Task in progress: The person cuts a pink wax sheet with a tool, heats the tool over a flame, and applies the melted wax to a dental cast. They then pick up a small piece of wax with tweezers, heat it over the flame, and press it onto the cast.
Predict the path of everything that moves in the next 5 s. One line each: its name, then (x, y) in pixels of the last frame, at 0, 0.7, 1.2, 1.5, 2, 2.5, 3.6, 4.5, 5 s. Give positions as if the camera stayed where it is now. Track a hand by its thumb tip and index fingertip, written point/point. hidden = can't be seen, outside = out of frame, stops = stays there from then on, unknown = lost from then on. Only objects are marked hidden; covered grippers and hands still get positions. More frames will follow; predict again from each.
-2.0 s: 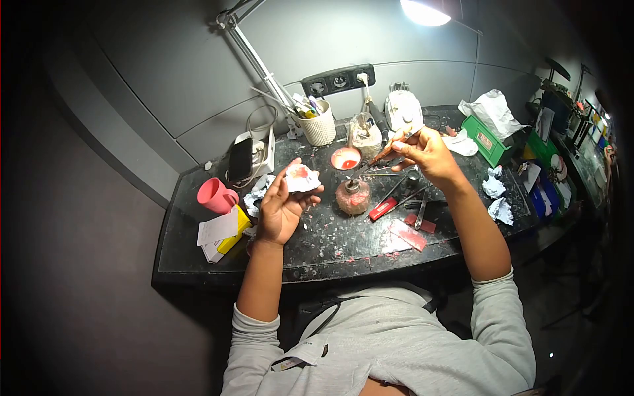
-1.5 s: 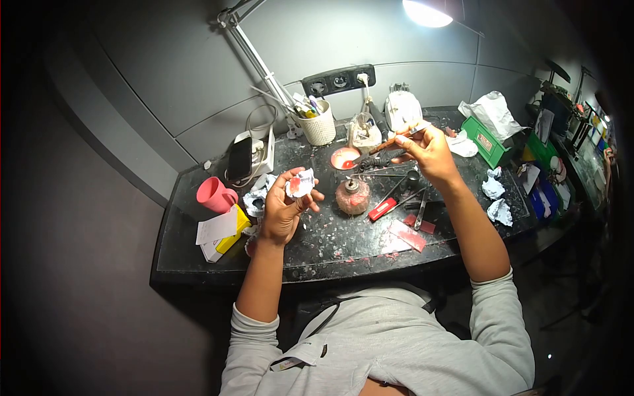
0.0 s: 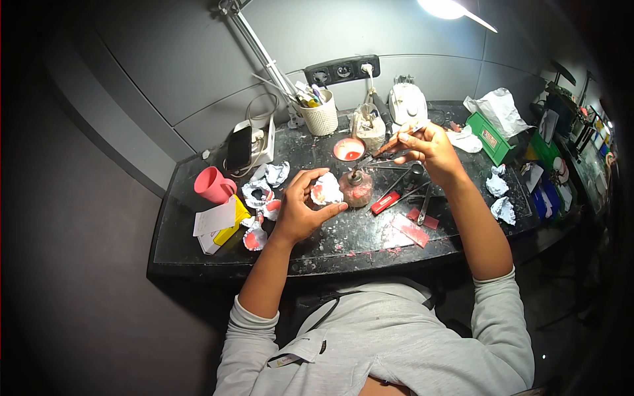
white dental cast with pink wax: (326, 190) (338, 200) (337, 199) (337, 197) (332, 192) (331, 191) (329, 190) (338, 196) (337, 196)
wax knife with brown handle: (392, 146) (365, 167) (365, 173) (367, 175) (400, 132) (394, 136) (392, 146) (363, 175) (364, 175)
left hand: (341, 204)/(329, 169) (352, 215)/(342, 176) (352, 215)/(341, 175) (351, 212)/(341, 174) (349, 207)/(332, 168) (348, 205)/(332, 167) (348, 203)/(329, 167) (352, 211)/(339, 173) (349, 211)/(338, 173)
right hand: (401, 132)/(399, 131) (375, 158)/(374, 154) (375, 165)/(373, 159) (377, 167)/(374, 160) (409, 126)/(409, 121) (406, 126)/(404, 123) (404, 132)/(403, 131) (374, 161)/(375, 157) (374, 169)/(374, 161)

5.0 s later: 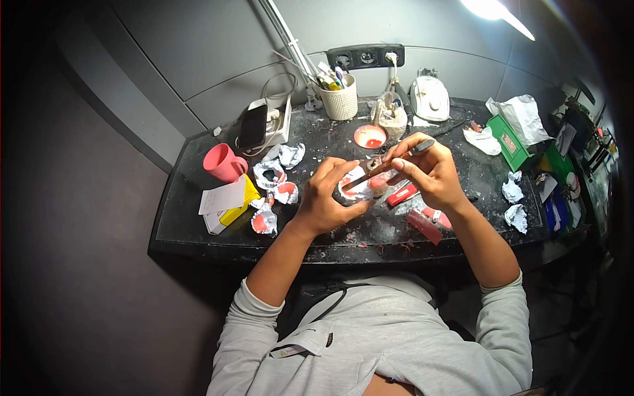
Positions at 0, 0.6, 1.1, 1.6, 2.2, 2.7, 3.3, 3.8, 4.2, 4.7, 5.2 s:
wax knife with brown handle: (386, 165) (389, 166) (424, 137) (425, 137) (418, 141) (394, 166) (390, 173) stops
right hand: (398, 160)/(398, 152) (398, 161)/(397, 154) (429, 129)/(430, 126) (427, 131)/(429, 126) (425, 135)/(426, 130) (405, 161)/(402, 152) (400, 171)/(398, 162) (401, 170)/(399, 161) (401, 171)/(400, 162) (402, 171)/(399, 163) (404, 166)/(400, 157)

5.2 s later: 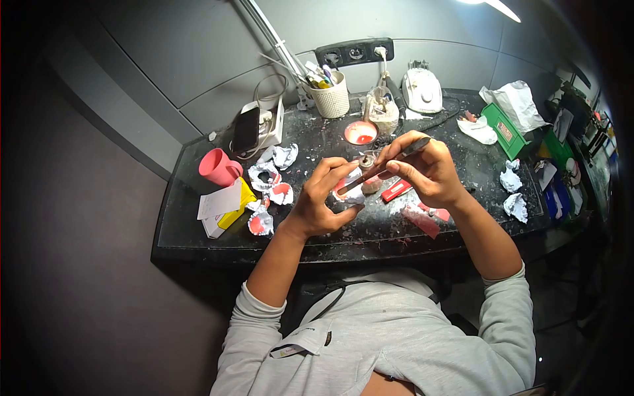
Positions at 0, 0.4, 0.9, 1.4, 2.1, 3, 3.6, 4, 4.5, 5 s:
white dental cast with pink wax: (348, 186) (347, 185) (343, 178) (347, 183) (335, 175) (334, 171) (332, 176) (342, 183) stops
wax knife with brown handle: (381, 167) (380, 168) (379, 169) (381, 166) (422, 129) (408, 125) (407, 131) (380, 156) (374, 164) (371, 170)
left hand: (358, 205)/(358, 162) (358, 204)/(356, 160) (355, 191)/(344, 153) (354, 200)/(353, 158) (347, 191)/(341, 150) (350, 185)/(327, 152) (350, 183)/(332, 154) (358, 192)/(343, 162) stops
right hand: (394, 161)/(389, 152) (391, 162)/(386, 154) (385, 165)/(386, 157) (393, 160)/(389, 151) (424, 122)/(423, 117) (418, 118)/(418, 115) (417, 121)/(417, 118) (391, 150)/(390, 143) (379, 160)/(381, 152) (373, 168)/(375, 159)

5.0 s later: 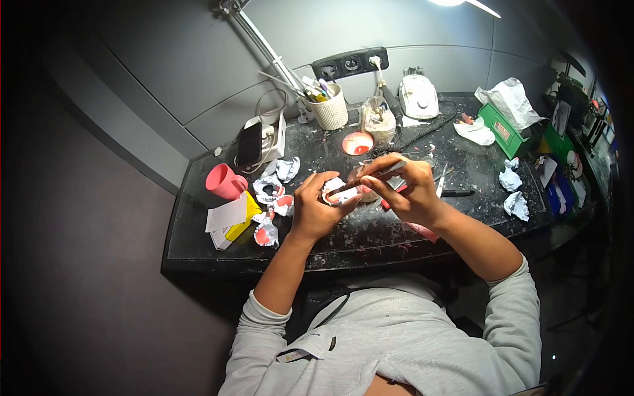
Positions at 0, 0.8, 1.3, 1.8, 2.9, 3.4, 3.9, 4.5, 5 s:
wax knife with brown handle: (366, 179) (367, 176) (365, 174) (366, 179) (364, 196) (373, 179) (366, 191) stops
left hand: (357, 196)/(337, 173) (353, 202)/(341, 173) (354, 196)/(335, 168) (354, 194)/(330, 169) (353, 192)/(312, 159) (353, 191)/(314, 158) stops
right hand: (367, 178)/(369, 169) (372, 173)/(373, 165) (372, 171)/(373, 164) (368, 177)/(370, 169) (361, 200)/(366, 189) (372, 178)/(376, 169) (365, 194)/(370, 183) stops

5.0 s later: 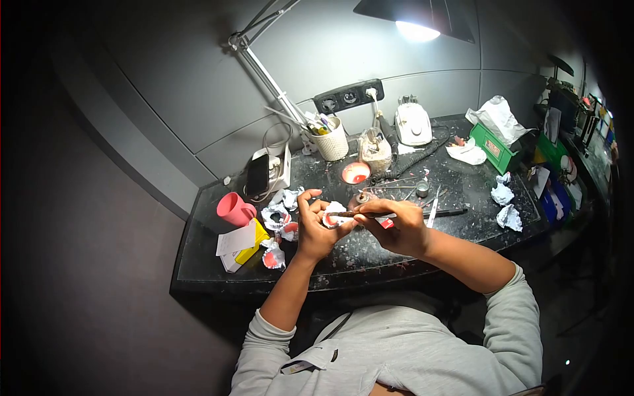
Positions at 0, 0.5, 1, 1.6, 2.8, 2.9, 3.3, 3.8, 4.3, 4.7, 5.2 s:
wax knife with brown handle: (361, 215) (362, 202) (362, 199) (363, 202) (363, 204) (365, 203) (365, 201) (365, 200) (379, 185) (387, 182) (370, 197)
left hand: (353, 221)/(320, 189) (354, 218)/(318, 188) (353, 217)/(317, 188) (354, 216)/(316, 188) (356, 217)/(320, 189) (357, 216)/(320, 188) (357, 216)/(319, 188) (353, 214)/(316, 188) (354, 214)/(320, 186) (340, 215)/(335, 186) (344, 216)/(328, 185)
right hand: (360, 217)/(364, 207) (368, 198)/(371, 192) (368, 196)/(372, 190) (366, 199)/(371, 192) (365, 199)/(370, 195) (367, 198)/(371, 193) (368, 196)/(373, 191) (367, 196)/(372, 192) (382, 182)/(386, 177) (386, 178)/(388, 174) (370, 196)/(372, 189)

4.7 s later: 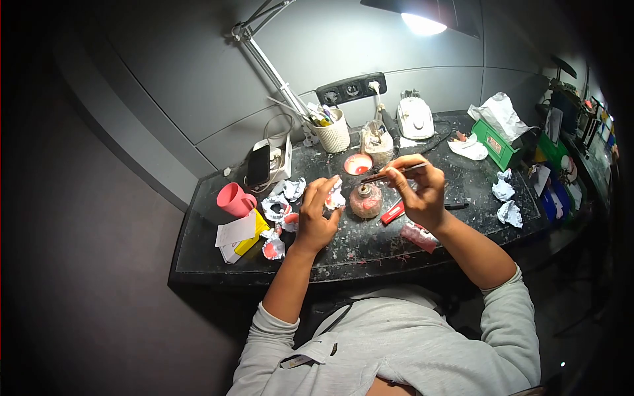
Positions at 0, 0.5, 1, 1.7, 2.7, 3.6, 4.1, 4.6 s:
white dental cast with pink wax: (335, 196) (337, 195) (316, 195) (323, 195) (321, 201) (316, 197) (327, 196) (335, 199)
wax knife with brown handle: (390, 173) (373, 188) (396, 169) (398, 164) (392, 170) (396, 154) (400, 156) (394, 161)
left hand: (341, 206)/(337, 177) (345, 207)/(330, 176) (302, 192)/(317, 176) (300, 187)/(328, 180) (308, 183)/(332, 192) (298, 181)/(322, 180) (314, 186)/(328, 175) (326, 188)/(335, 179)
right hand: (389, 169)/(391, 165) (373, 187)/(375, 180) (395, 163)/(398, 161) (399, 154)/(403, 153) (392, 164)/(395, 162) (404, 147)/(402, 145) (406, 144)/(404, 145) (402, 147)/(400, 149)

